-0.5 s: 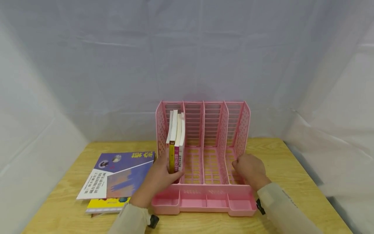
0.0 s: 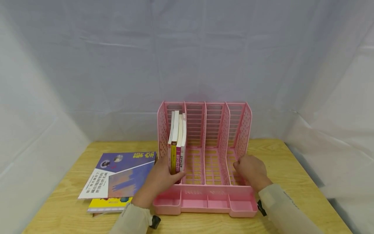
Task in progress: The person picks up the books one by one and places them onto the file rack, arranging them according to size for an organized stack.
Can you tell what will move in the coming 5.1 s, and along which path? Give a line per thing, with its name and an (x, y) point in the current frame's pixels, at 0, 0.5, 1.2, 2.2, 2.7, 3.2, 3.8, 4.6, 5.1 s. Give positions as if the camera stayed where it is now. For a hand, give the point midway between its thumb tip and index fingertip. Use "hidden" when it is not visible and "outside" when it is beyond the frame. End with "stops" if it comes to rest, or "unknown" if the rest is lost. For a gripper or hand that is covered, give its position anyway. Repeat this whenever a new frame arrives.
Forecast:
purple and white book: (119, 175) (119, 175) (119, 175) (119, 175) (119, 175) (118, 173) (117, 171) (102, 135) (127, 151)
left hand: (177, 158) (178, 159) (177, 159) (175, 156) (152, 154) unknown

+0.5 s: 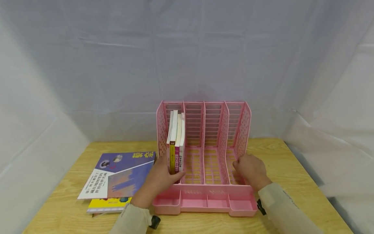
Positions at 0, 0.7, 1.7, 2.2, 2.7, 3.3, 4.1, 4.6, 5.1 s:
purple and white book: (118, 175) (118, 175) (118, 175) (118, 175) (117, 173) (116, 171) (99, 135) (126, 151) (128, 151)
left hand: (177, 158) (176, 159) (174, 156) (151, 154) unknown

